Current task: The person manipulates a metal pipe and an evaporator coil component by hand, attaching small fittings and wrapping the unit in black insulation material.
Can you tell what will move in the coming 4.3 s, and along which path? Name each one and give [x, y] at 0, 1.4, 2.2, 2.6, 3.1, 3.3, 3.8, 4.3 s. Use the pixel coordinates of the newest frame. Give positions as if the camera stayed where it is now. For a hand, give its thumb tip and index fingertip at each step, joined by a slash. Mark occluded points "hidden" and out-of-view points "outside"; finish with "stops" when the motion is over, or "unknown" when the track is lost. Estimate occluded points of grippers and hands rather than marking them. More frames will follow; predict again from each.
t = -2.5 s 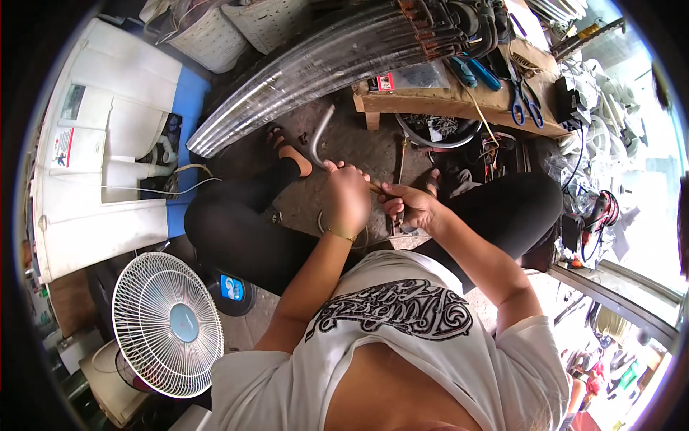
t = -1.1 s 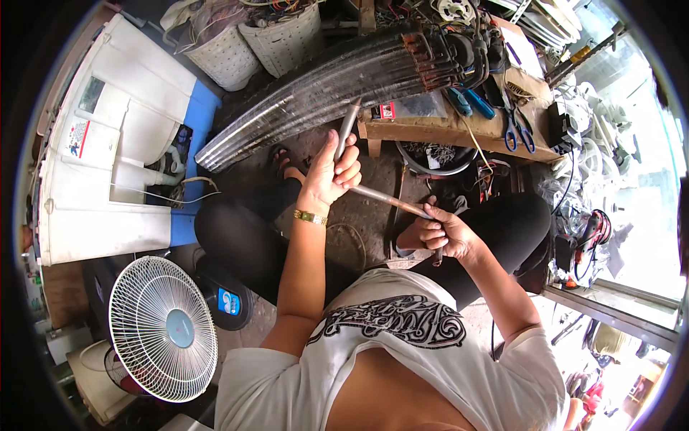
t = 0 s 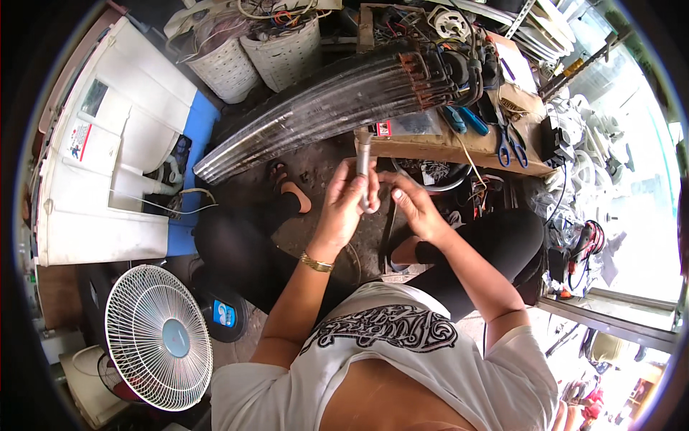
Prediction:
bent metal pipe: [364, 172] [396, 176] [439, 214] [441, 191] [476, 161] [461, 167] [408, 184] [404, 191]
left hand: [362, 177]/[373, 167] [393, 187]/[391, 186] [395, 225]/[384, 219] [395, 212]/[389, 215] [415, 189]/[415, 194] [410, 201]/[406, 201] [391, 204]/[382, 203] [396, 209]/[386, 211]
right hand: [395, 194]/[383, 182] [400, 185]/[393, 182] [458, 223]/[459, 208] [456, 203]/[455, 195] [507, 156]/[513, 177] [494, 163]/[497, 184] [463, 161]/[458, 169] [462, 164]/[454, 171]

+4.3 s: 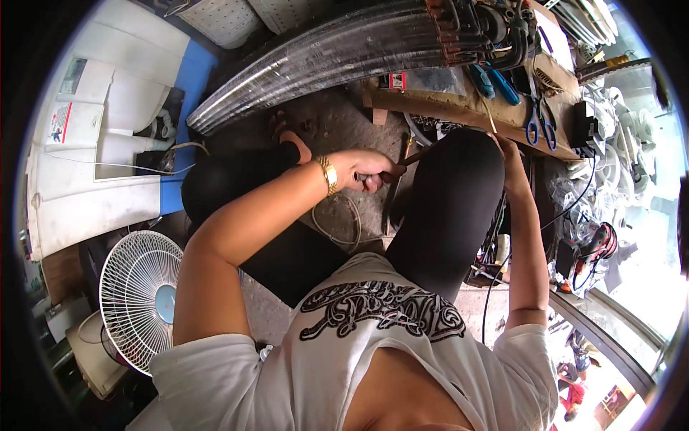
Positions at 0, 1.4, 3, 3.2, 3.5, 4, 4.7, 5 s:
bent metal pipe: [417, 156] [475, 90] [416, 159] [416, 163] [415, 167] [415, 162] [445, 119] [429, 116]
left hand: [405, 176]/[393, 177] [420, 140]/[418, 144] [403, 168]/[405, 157] [400, 168]/[399, 157] [401, 175]/[403, 164] [402, 170]/[403, 159] [417, 136]/[419, 124] [413, 131]/[413, 119]
right hand: [488, 136]/[477, 141] [515, 100]/[510, 109] unknown

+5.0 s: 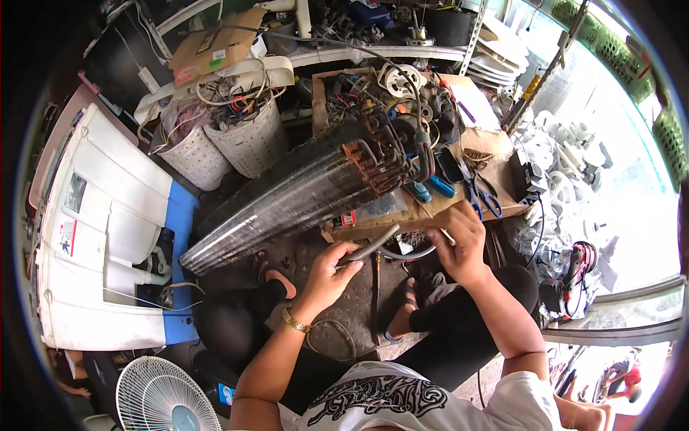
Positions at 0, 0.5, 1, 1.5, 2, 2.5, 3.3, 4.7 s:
bent metal pipe: [371, 247] [373, 274] [385, 269] [364, 274] [347, 279] [364, 274] [352, 283] [324, 298]
black gas torch with long nozzle: hidden hidden hidden hidden hidden hidden [628, 325] [402, 286]
left hand: [362, 264]/[360, 253] [363, 283]/[361, 274] [365, 274]/[367, 260] [352, 259]/[356, 245] [326, 280]/[320, 271] [351, 290]/[350, 278] [342, 289]/[346, 292] [326, 327]/[327, 331]
right hand: [429, 232]/[432, 229] [481, 130]/[471, 122] [497, 123]/[494, 103] [560, 301]/[570, 294] [520, 304]/[531, 311] [541, 320]/[550, 312] [636, 343]/[651, 321] [407, 291]/[408, 286]

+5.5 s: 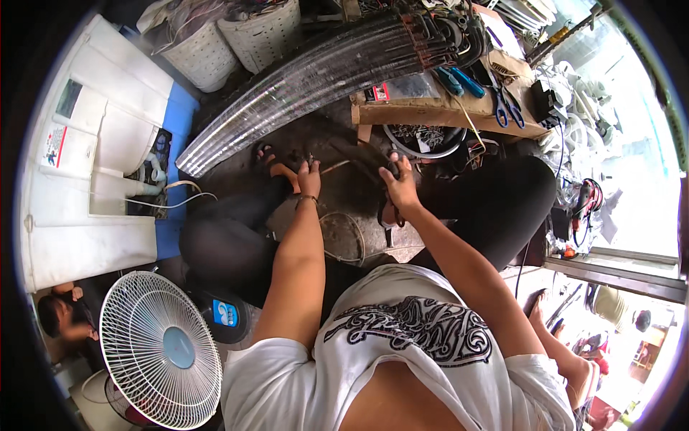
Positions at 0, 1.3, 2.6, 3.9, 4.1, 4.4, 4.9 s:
bent metal pipe: [334, 166] [325, 142] [363, 154] [359, 139] [352, 139] [361, 141] [361, 141]
black gas torch with long nozzle: [379, 165] [362, 176] [577, 134] [500, 100] stops
large black insulation piece: [463, 34] [463, 34] [463, 34] [463, 34] [460, 33] [476, 28] outside
left hand: [315, 160]/[313, 161] [309, 151]/[306, 160] [342, 146]/[335, 143] [348, 171]/[328, 137] [344, 173]/[328, 140] [343, 157]/[336, 140] [328, 195]/[326, 192]
right hand: [383, 172]/[389, 160] [364, 181]/[364, 186] [581, 145]/[575, 141] [484, 33]/[488, 35] [463, 38]/[472, 42] [490, 23]/[491, 24] outside

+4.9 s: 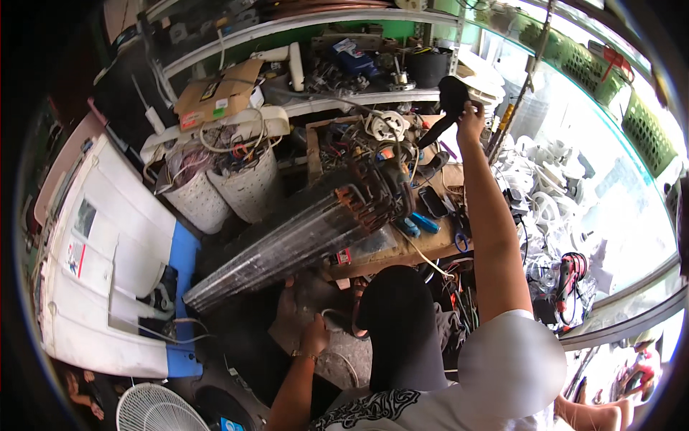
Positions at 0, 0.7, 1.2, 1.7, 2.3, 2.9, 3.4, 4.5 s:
large black insulation piece: [450, 101] [443, 131] [348, 219] [298, 301] [316, 281] hidden hidden [311, 278]
left hand: [326, 332]/[324, 330] [345, 368]/[342, 365] [304, 290]/[286, 272] [293, 310]/[284, 301] [313, 272]/[311, 269] [296, 277]/[289, 270] [303, 286]/[299, 282] [325, 306]/[324, 307]
right hand: [464, 102]/[466, 104] [459, 102]/[454, 87] [379, 207]/[362, 173] [318, 270]/[314, 265] [318, 288]/[316, 274] [313, 283]/[314, 276] [319, 281]/[322, 276] [372, 307]/[372, 300]

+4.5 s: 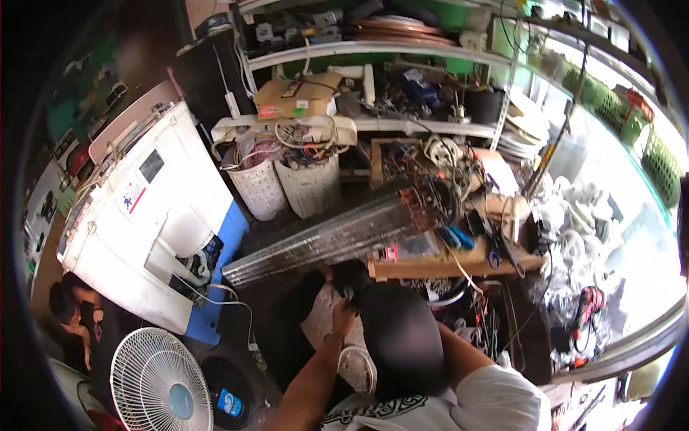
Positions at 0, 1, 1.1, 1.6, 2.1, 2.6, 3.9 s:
small black insulation piece: [474, 181] [474, 181] [474, 181] [475, 192] [505, 176] [420, 267] [332, 304]
left hand: [357, 305]/[355, 305] [348, 278]/[344, 282] [342, 280]/[344, 285] [354, 306]/[355, 300] [361, 294]/[362, 291] [378, 282]/[371, 262] [322, 301]/[318, 300]
right hand: [400, 310]/[401, 305] [400, 289]/[398, 287] [416, 286]/[413, 286] [462, 204]/[469, 192] [510, 181]/[511, 183] [396, 307]/[405, 296] [325, 303]/[325, 299]

